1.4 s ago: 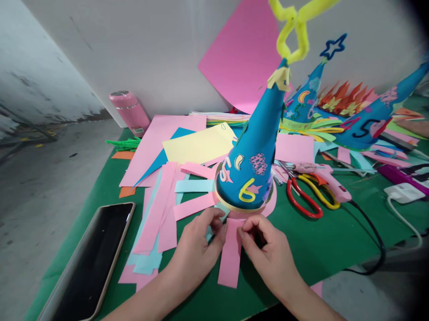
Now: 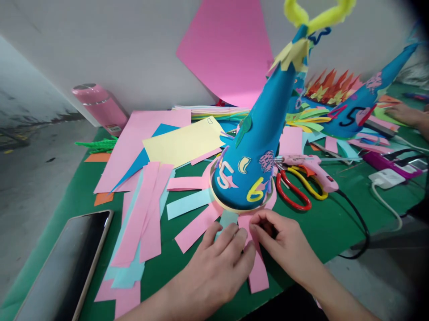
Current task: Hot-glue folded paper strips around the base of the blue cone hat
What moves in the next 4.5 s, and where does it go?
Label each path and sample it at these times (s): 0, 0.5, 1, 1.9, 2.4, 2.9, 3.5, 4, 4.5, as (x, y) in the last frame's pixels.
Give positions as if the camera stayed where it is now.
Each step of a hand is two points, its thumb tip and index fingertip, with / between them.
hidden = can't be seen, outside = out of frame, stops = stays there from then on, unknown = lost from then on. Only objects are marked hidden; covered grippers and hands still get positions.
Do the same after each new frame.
folded pink paper strip: (255, 257) (251, 253) (250, 253) (255, 255) (253, 256) (253, 255) (253, 255) (241, 258) (243, 262)
left hand: (243, 260)/(254, 248) (238, 255)/(247, 234) (241, 253)/(249, 228) (244, 258)/(253, 228) (242, 258)/(251, 229) (243, 253)/(252, 225) (203, 267)/(220, 258) (227, 271)/(233, 249) (239, 238)/(241, 228)
right hand: (256, 225)/(253, 229) (252, 222)/(250, 226) (251, 222)/(247, 223) (261, 229)/(244, 220) (260, 228)/(241, 217) (259, 232)/(241, 220) (270, 237)/(253, 231) (257, 248)/(242, 240) (255, 232)/(236, 220)

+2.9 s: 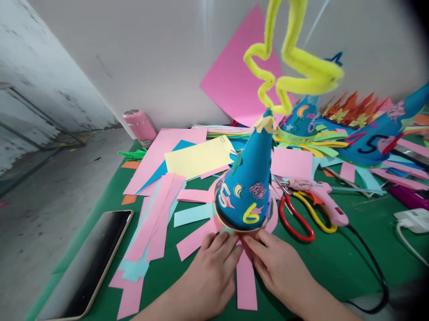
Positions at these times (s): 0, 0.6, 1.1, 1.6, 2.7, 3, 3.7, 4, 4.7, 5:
blue cone hat with yellow star: (249, 180) (249, 180) (249, 180) (249, 180) (249, 180) (249, 180) (249, 180) (249, 180) (249, 180) (239, 199)
folded pink paper strip: (246, 277) (245, 278) (233, 277) (234, 282) (234, 280) (234, 282) (235, 280) (234, 281) (229, 281) (229, 281)
left hand: (235, 272)/(248, 246) (195, 276)/(210, 272) (217, 286)/(226, 267) (233, 256)/(238, 248) (232, 257)/(236, 249) (234, 255)/(236, 246) (232, 255)/(235, 244) (231, 255)/(234, 247) (217, 261)/(223, 257) (163, 283)/(171, 273)
right hand: (255, 255)/(239, 240) (263, 263)/(248, 253) (249, 270)/(236, 259) (249, 255)/(233, 239) (250, 256)/(234, 239) (248, 257)/(234, 238) (249, 256)/(233, 238) (249, 256)/(235, 238) (265, 220)/(281, 183) (241, 215)/(253, 160)

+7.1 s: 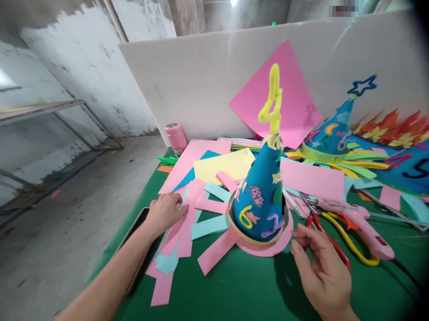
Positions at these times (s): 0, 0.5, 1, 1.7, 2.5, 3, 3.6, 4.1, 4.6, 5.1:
light blue paper strip: hidden hidden (175, 225) (175, 225) (174, 241) (176, 236) (185, 203) (172, 261) (222, 283) (291, 309)
left hand: (187, 203)/(182, 205) (176, 266)/(173, 257) (176, 267)/(177, 263) (163, 273)/(173, 253) (163, 247)/(171, 215) (179, 228)/(180, 232) (179, 248)/(179, 242) (161, 219)/(184, 217) (219, 244)/(229, 235) outside
right hand: (294, 247)/(297, 229) (293, 246)/(294, 227) (270, 266)/(263, 249) unknown

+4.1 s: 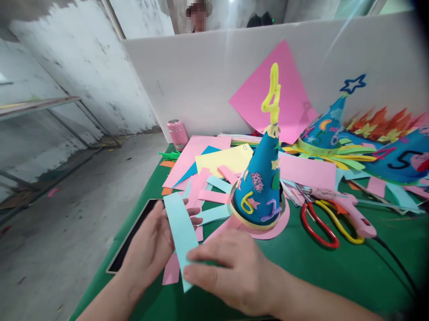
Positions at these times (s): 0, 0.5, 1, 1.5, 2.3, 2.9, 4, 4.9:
light blue paper strip: (182, 239) (227, 257) (286, 275) (267, 253) (272, 257) (268, 266) (268, 270) (263, 251)
left hand: (170, 203)/(191, 203) (224, 223)/(232, 216) (290, 304)/outside (268, 248)/(272, 252) (264, 250)/(270, 255) (270, 240)/(265, 246) (266, 247)/(254, 252) (272, 246)/(267, 252)
right hand: (203, 278)/(189, 272) (285, 301)/(269, 290) (304, 237)/(300, 232) (281, 279)/(262, 266) (287, 285)/(270, 275) (268, 238)/(270, 252) (265, 236)/(268, 244) (266, 228)/(269, 240)

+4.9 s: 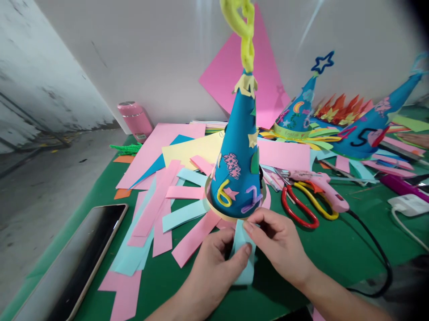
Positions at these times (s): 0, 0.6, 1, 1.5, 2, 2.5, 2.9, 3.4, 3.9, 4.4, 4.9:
light blue paper strip: (244, 252) (257, 231) (256, 224) (256, 222) (257, 220) (259, 236) (259, 237) (253, 242) (247, 272) (243, 274) (205, 290)
left hand: (255, 245)/(249, 253) (262, 249)/(261, 269) (258, 244)/(260, 266) (253, 244)/(254, 266) (251, 242)/(255, 273) (258, 253)/(253, 278) (257, 256)/(251, 282) (255, 265)/(239, 220) (261, 256)/(271, 248) (251, 251)/(249, 271) (211, 258)/(222, 263)
right hand: (246, 224)/(251, 237) (272, 199)/(272, 211) (266, 214)/(258, 212) (242, 228)/(244, 248) (244, 227)/(246, 246) (265, 213)/(260, 218) (278, 204)/(266, 198) (263, 220)/(268, 193) (265, 233)/(255, 228) (280, 221)/(272, 216) (321, 198)/(325, 188)

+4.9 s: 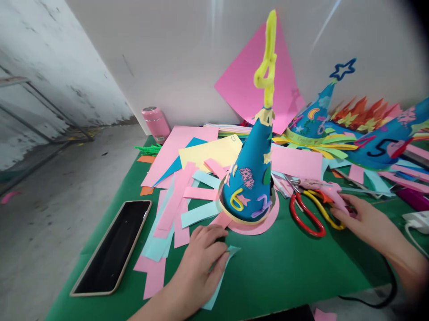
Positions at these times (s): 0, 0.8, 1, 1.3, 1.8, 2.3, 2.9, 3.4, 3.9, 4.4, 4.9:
pink hot glue gun: (328, 192) (334, 228) (335, 241) (307, 252) (290, 247) (287, 243) (285, 243) (290, 245) (283, 244) (286, 245) (294, 249)
light blue paper strip: (219, 279) (230, 281) stops
left hand: (226, 253)/(234, 258) (237, 250)/(242, 256) (237, 249)/(243, 254) (234, 246)/(241, 249) stops

